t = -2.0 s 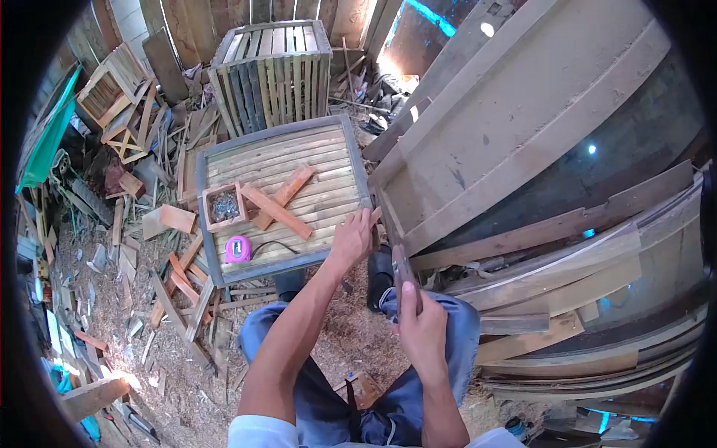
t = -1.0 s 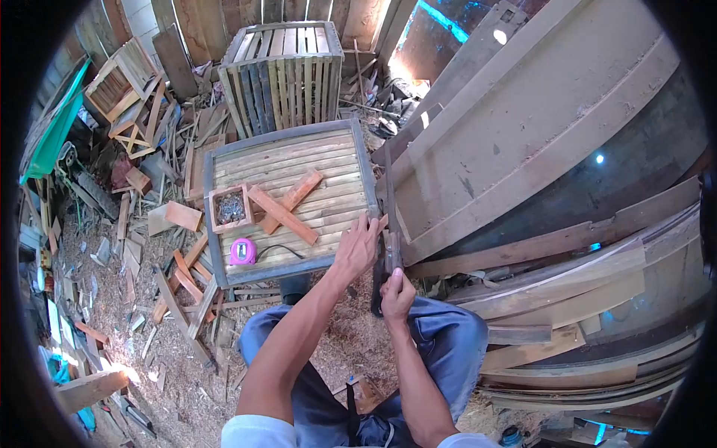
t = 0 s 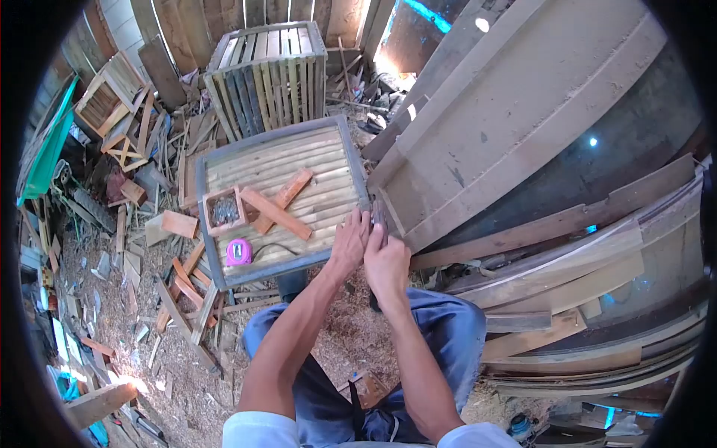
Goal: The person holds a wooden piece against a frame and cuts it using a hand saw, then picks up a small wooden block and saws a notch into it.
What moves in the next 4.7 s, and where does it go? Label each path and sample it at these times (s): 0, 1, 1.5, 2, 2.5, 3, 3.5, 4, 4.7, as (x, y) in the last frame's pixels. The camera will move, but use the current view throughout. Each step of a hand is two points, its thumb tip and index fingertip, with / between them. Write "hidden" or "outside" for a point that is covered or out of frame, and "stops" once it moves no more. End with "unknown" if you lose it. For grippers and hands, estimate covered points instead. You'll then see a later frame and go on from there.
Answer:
hand saw with wooden handle: (379, 207) (398, 244) (405, 227) (383, 206) (391, 213) (421, 217) (405, 242) (409, 251) (398, 241)
left hand: (373, 233)/(369, 221) (371, 232)/(375, 212) (372, 227)/(377, 204) (376, 226)/(371, 207) (370, 226)/(368, 210) (370, 231)/(369, 215) stops
right hand: (381, 225)/(380, 246) (416, 278)/(412, 303) (426, 250)/(420, 274) (390, 247)/(387, 260) (409, 239)/(399, 255) (436, 222)/(443, 242) (423, 277)/(413, 293) (429, 291)/(416, 310) (408, 279)/(402, 295)

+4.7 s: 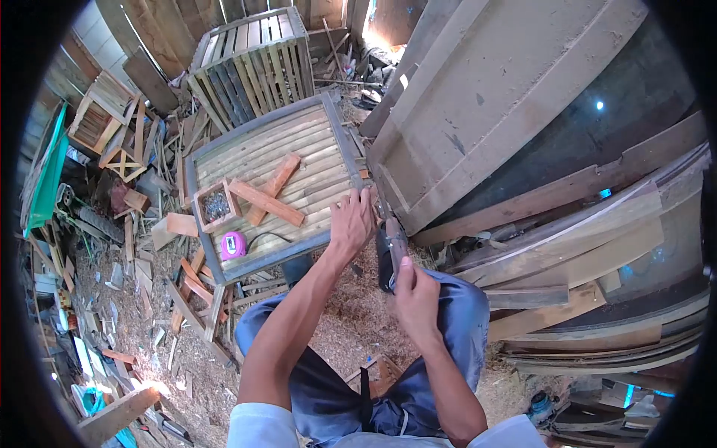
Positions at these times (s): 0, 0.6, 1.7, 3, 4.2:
hand saw with wooden handle: (390, 218) (379, 213) (385, 173) (374, 164) (385, 175)
small reddish wooden block: (373, 196) (360, 186) (356, 192) stops
left hand: (369, 209)/(366, 195) (362, 195)/(356, 185) (360, 198)/(350, 179) (358, 203)/(357, 187) (356, 203)/(355, 191)
right hand: (403, 260)/(400, 277) (381, 253)/(385, 266) (400, 202)/(406, 222) (378, 186)/(378, 212) (388, 190)/(386, 212)

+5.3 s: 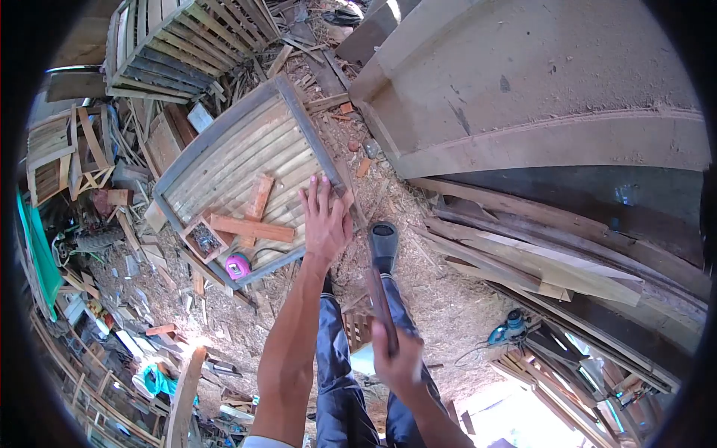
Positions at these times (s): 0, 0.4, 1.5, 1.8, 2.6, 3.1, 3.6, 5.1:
hand saw with wooden handle: (370, 267) (382, 279) (371, 256) (371, 274) (367, 246) (356, 191) (377, 267) (379, 274)
right hand: (371, 312)/(372, 304) (378, 330)/(381, 309) (375, 308)/(370, 316) (376, 322)/(371, 332) (369, 303)/(369, 295) (351, 238)/(353, 250) (372, 307)/(380, 282) (384, 319)/(376, 331)

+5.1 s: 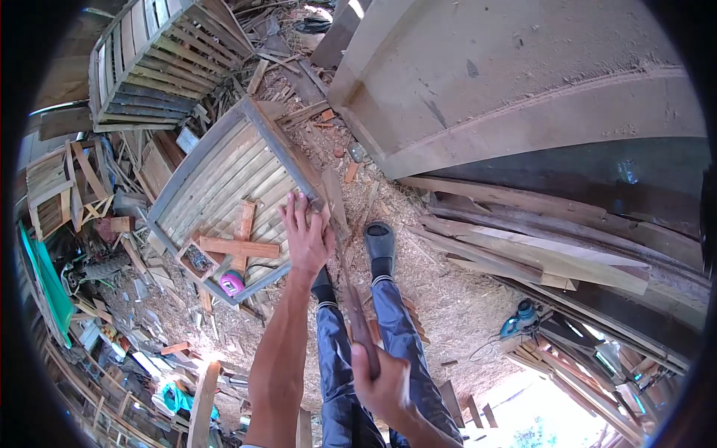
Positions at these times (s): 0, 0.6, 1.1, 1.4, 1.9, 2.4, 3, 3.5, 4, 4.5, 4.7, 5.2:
hand saw with wooden handle: (348, 284) (325, 200) (308, 191) (368, 245) (364, 273) (362, 275) (344, 256) (338, 239) (329, 211) (344, 259) (337, 227) (321, 199)
left hand: (326, 226)/(321, 214) (328, 222)/(326, 204) (326, 227)/(321, 212) (325, 227)/(320, 212) (326, 223)/(318, 213) (313, 205)/(295, 192) (305, 204)/(280, 184) (308, 209)/(279, 188) stops
right hand: (353, 329)/(352, 341) (331, 238)/(338, 258) (321, 207)/(336, 231) (387, 309)/(382, 329) (386, 333)/(381, 349) (380, 330)/(383, 353) (351, 320)/(357, 332) (344, 294)/(349, 307) (333, 256)/(336, 267) (356, 318)/(357, 330) (345, 282)/(347, 300) (323, 237)/(330, 259)

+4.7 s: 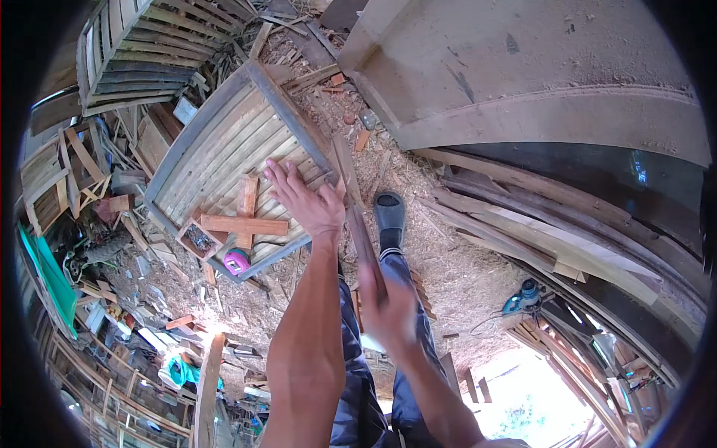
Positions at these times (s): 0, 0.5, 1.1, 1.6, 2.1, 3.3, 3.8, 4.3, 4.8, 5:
hand saw with wooden handle: (354, 208) (338, 177) (367, 264) (340, 173) (349, 190) (351, 196) (367, 205) (355, 184) (335, 174) (341, 172)
small reddish wooden block: (338, 190) (338, 191) (339, 191) hidden hidden hidden hidden (337, 192) (320, 194) (321, 194)
left hand: (321, 185)/(288, 161) (318, 187)/(287, 161) (319, 187)/(287, 163) (319, 186)/(290, 162) (318, 187)/(289, 162) (315, 192)/(290, 167) (334, 200)/(306, 178) (329, 183)/(309, 161) (299, 182)/(279, 160) (306, 177)/(281, 154)
right hand: (363, 271)/(364, 289) (340, 223)/(346, 244) (373, 333)/(376, 317) (343, 221)/(342, 230) (351, 245)/(354, 251) (354, 237)/(351, 227) (371, 244)/(368, 261) (352, 217)/(355, 236) (351, 224)/(354, 250) (359, 222)/(360, 246)

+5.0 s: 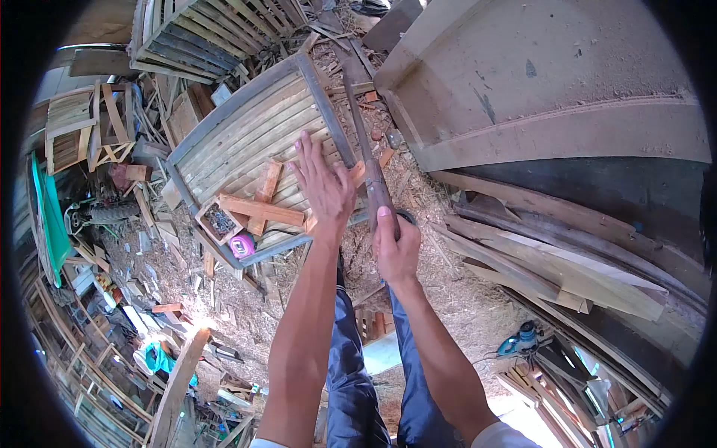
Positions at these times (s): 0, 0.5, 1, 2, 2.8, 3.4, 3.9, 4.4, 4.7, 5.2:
hand saw with wooden handle: (371, 161) (380, 177) (409, 197) (401, 231) (388, 232) (386, 232) (382, 226) (383, 177) (407, 213) (416, 205)
small reddish wooden block: (346, 184) (342, 178) (346, 178) (357, 185) (362, 174) (363, 175) (364, 172) (368, 158) (375, 138) (376, 134)
left hand: (335, 165)/(316, 139) (320, 148)/(317, 139) (350, 184)/(342, 167) (349, 162)/(330, 137) (348, 160)/(331, 135) (351, 163)/(330, 136) (351, 163)/(334, 136) (354, 148)/(341, 118) (362, 127)/(350, 101) (364, 124)/(353, 102)
right hand: (381, 210)/(377, 237) (405, 210)/(395, 247) (429, 242)/(422, 275) (412, 294)/(405, 316) (390, 293)/(383, 317) (387, 289)/(375, 313) (369, 315)/(374, 306) (373, 241)/(375, 258) (404, 295)/(401, 310) (418, 282)/(405, 297)

